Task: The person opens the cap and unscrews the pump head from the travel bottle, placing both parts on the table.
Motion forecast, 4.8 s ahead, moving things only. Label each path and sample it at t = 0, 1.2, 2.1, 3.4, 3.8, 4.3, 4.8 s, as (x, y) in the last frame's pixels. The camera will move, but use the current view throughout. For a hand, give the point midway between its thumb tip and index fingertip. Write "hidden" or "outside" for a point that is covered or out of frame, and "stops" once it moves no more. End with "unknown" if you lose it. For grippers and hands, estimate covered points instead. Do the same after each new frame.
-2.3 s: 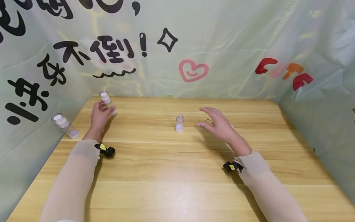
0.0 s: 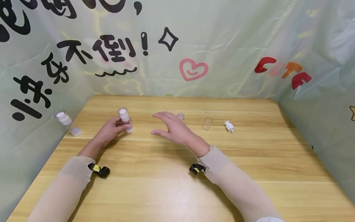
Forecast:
clear travel bottle body: (128, 125) (140, 137) (146, 141) (162, 144) (167, 145) (173, 145) (180, 145)
clear plastic cap: (123, 113) (137, 125) (144, 128) (161, 131) (167, 131) (174, 132) (181, 133)
white pump head: (124, 115) (138, 127) (144, 130) (161, 132) (167, 133) (174, 134) (181, 134)
left hand: (132, 123) (145, 134) (152, 140) (169, 142) (174, 143) (181, 144) (187, 144)
right hand: (155, 124) (138, 128) (145, 131) (162, 134) (168, 135) (175, 135) (182, 136)

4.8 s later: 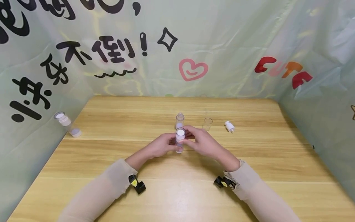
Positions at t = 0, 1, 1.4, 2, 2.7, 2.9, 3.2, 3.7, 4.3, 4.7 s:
clear plastic cap: (180, 133) (181, 134) (181, 134) (181, 133) (181, 134) (181, 133) (190, 120) (193, 122) (201, 125) (207, 126)
right hand: (182, 137) (181, 135) (181, 135) (181, 135) (180, 135) (181, 135) (187, 124) (192, 124) (200, 125) (206, 127)

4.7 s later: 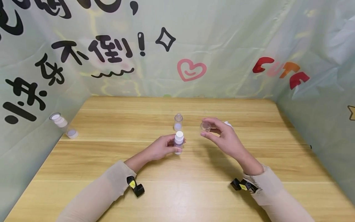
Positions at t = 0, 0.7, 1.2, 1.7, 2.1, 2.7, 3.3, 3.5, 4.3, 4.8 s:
clear plastic cap: (206, 127) (208, 135) (209, 145) (212, 147) (212, 147) hidden hidden hidden (213, 146) (213, 146)
right hand: (205, 128) (207, 137) (211, 145) (214, 147) (213, 146) (203, 136) (186, 135) (182, 135) (176, 138) (176, 138)

